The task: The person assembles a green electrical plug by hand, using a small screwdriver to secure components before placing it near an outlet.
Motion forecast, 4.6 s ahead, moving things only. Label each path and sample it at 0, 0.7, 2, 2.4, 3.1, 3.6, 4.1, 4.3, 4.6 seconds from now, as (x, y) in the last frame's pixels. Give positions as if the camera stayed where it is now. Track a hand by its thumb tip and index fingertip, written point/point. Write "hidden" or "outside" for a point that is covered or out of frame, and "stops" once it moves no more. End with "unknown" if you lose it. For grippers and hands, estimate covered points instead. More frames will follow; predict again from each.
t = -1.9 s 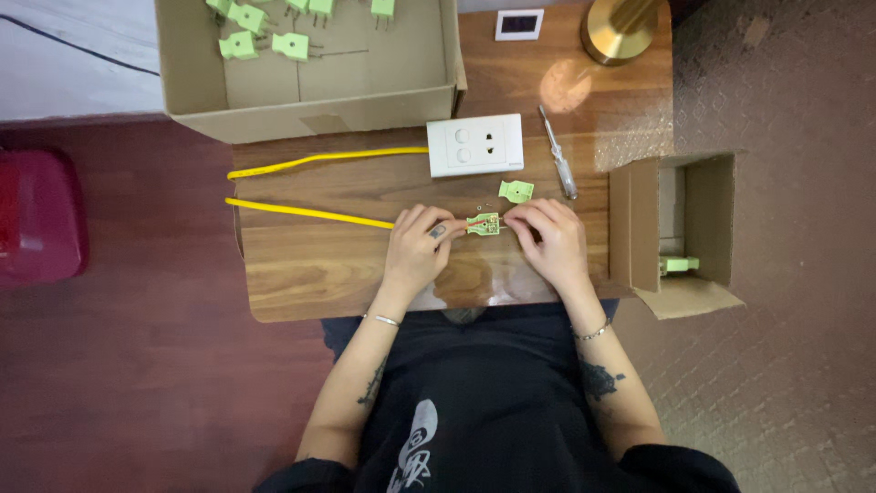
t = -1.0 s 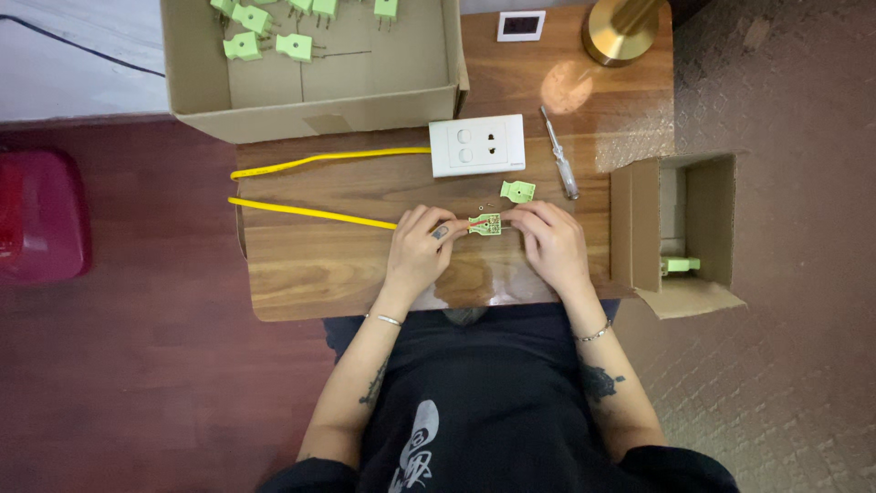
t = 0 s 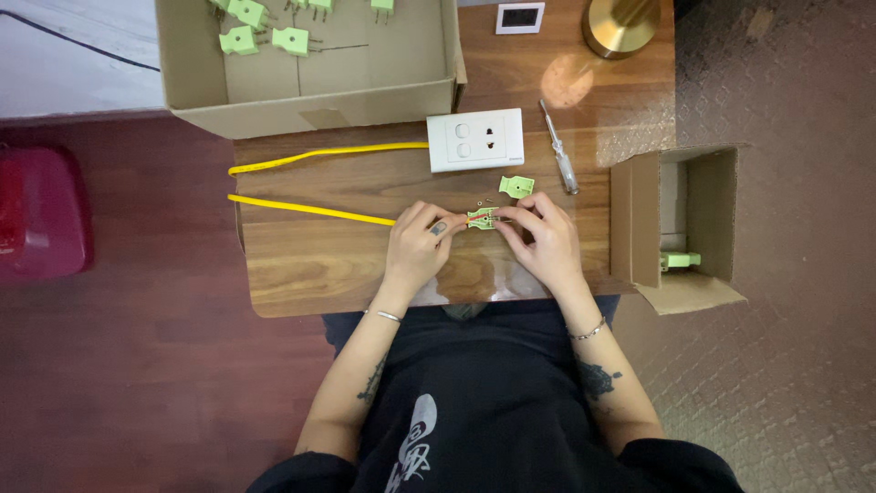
green plug cover: (516, 186) (515, 188) (517, 193) (516, 193) (513, 198) (485, 217) stops
right hand: (498, 222)/(497, 214) (521, 203)/(518, 188) (533, 198)/(530, 183) (521, 206)/(530, 176) (513, 210)/(521, 185) (490, 230)/(492, 206) stops

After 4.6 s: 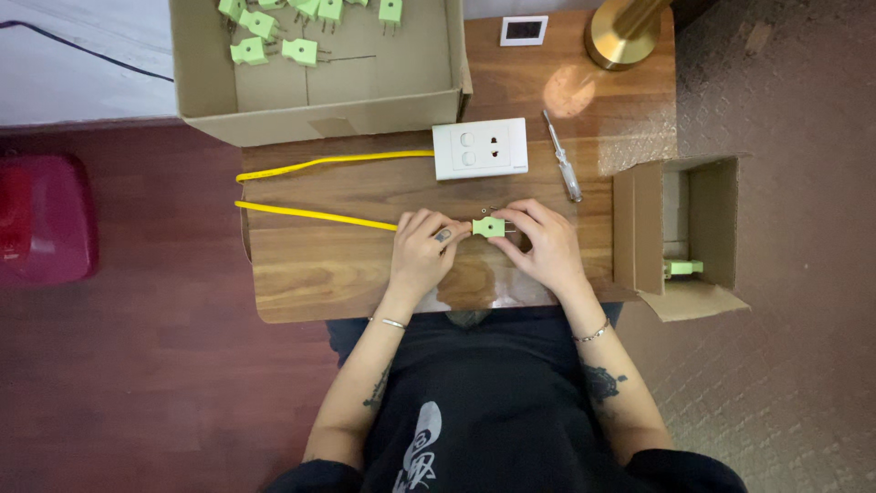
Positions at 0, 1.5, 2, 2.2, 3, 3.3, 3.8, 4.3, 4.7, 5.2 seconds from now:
left hand: (466, 232)/(467, 231) (480, 234)/(481, 236) (480, 239)/(483, 238) (480, 241)/(483, 238) (468, 218)/(468, 221) (471, 217)/(469, 216) (472, 214)/(466, 212) (482, 237)/(480, 229) stops
right hand: (492, 238)/(495, 217) (500, 241)/(502, 236) (494, 239)/(492, 221) stops

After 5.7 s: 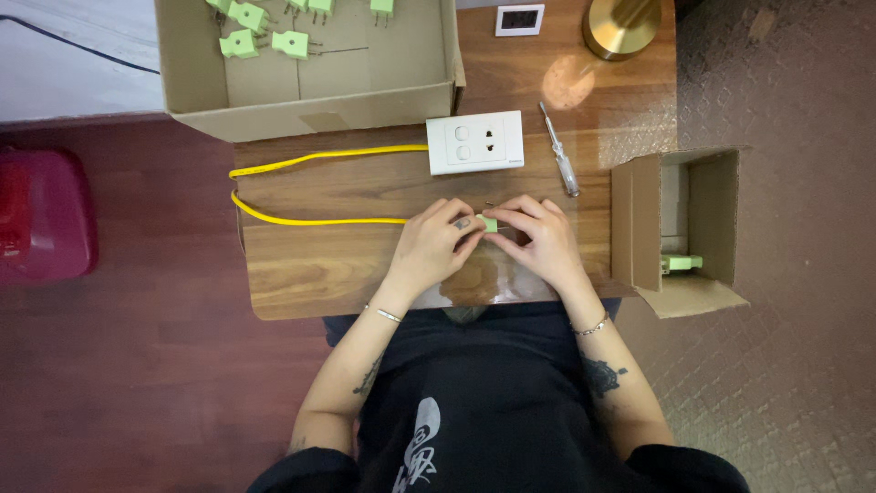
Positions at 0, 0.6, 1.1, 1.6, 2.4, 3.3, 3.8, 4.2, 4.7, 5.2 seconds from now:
green plug body with metal prongs: (487, 226) (485, 226) (483, 228) (490, 230) (476, 200) stops
small clear-handled screwdriver: (558, 151) (558, 151) (558, 151) (558, 151) (558, 151) (558, 151) (558, 151) (558, 151) (557, 150) (570, 189)
left hand: (479, 237)/(479, 228) (468, 239)/(479, 231) (467, 236)/(483, 228) (479, 237)/(483, 226) (473, 212)/(474, 201) stops
right hand: (486, 235)/(485, 216) (486, 235)/(483, 214) (489, 240)/(484, 215) (493, 237)/(494, 211) (493, 207)/(491, 202) (483, 199)/(482, 201) (480, 202)/(479, 201) (505, 197)/(504, 193) (552, 172)/(573, 171) (576, 200)/(585, 196)

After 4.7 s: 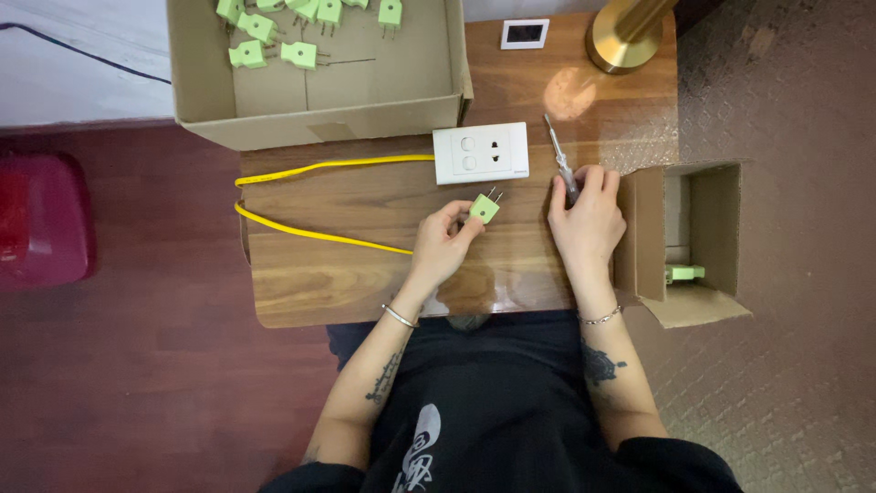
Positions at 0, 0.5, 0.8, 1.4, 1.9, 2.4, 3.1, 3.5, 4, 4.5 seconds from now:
small clear-handled screwdriver: (563, 162) (576, 200) (543, 239) (528, 242) stops
right hand: (557, 183)/(578, 182) (582, 211)/(591, 208) (552, 248)/(551, 242) (534, 247)/(534, 245) (528, 248)/(528, 246) (529, 250)/(529, 249) (522, 253)/(529, 243) (527, 249)/(536, 227) (529, 254)/(535, 245) (530, 256)/(534, 253)

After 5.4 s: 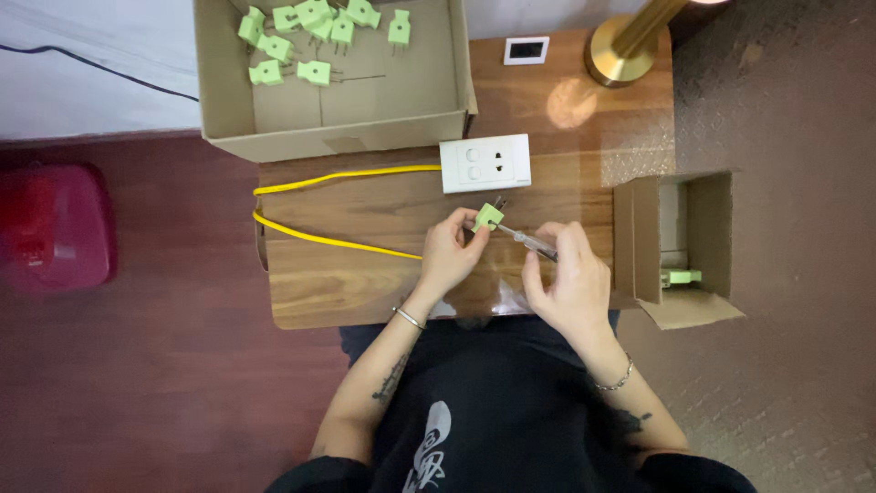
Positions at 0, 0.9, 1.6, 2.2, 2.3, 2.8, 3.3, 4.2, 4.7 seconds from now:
right hand: (529, 253)/(538, 232) (521, 251)/(523, 242) (522, 243)/(530, 241) (524, 251)/(522, 243) (523, 247)/(524, 242) (520, 247)/(529, 227) (527, 241)/(541, 234) (519, 249)/(532, 236) (521, 246)/(530, 239)

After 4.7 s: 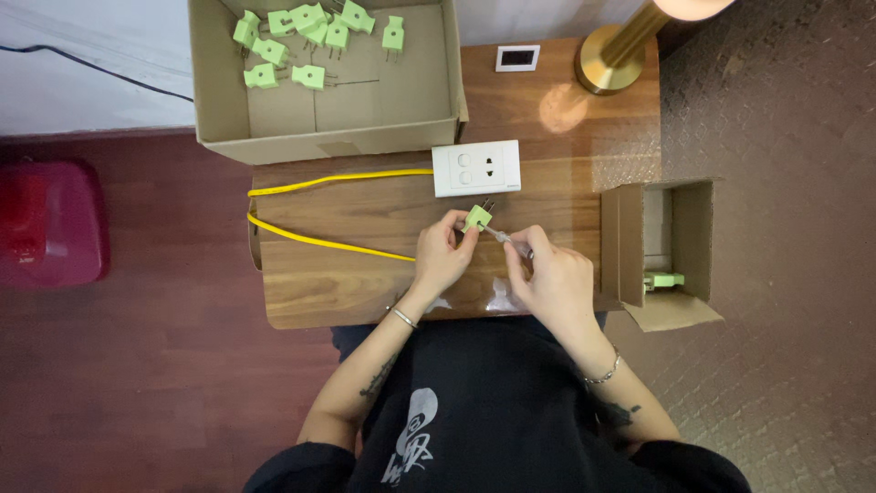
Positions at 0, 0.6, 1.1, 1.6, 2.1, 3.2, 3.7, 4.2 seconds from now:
green plug body with metal prongs: (478, 218) (478, 219) (478, 220) (477, 218) (479, 221) (482, 230) (516, 168) (497, 163)
small clear-handled screwdriver: (509, 241) (509, 241) (512, 239) (532, 241) (554, 192) (545, 188) hidden hidden
yellow electrical cable: (326, 244) (326, 245) (326, 244) (325, 244) (326, 244) (328, 237) (355, 197) (347, 189)
left hand: (474, 232)/(473, 223) (474, 232)/(473, 223) (475, 234)/(473, 223) (474, 232)/(473, 221) (479, 236)/(475, 222) (487, 239)/(478, 231) (478, 225)/(481, 220) (474, 188)/(455, 162)
right hand: (508, 252)/(517, 245) (505, 241)/(525, 249) (508, 237)/(529, 250) (539, 241)/(547, 241) (554, 209)/(567, 210) (492, 232)/(480, 221) (505, 175)/(513, 162) (491, 171)/(498, 155)

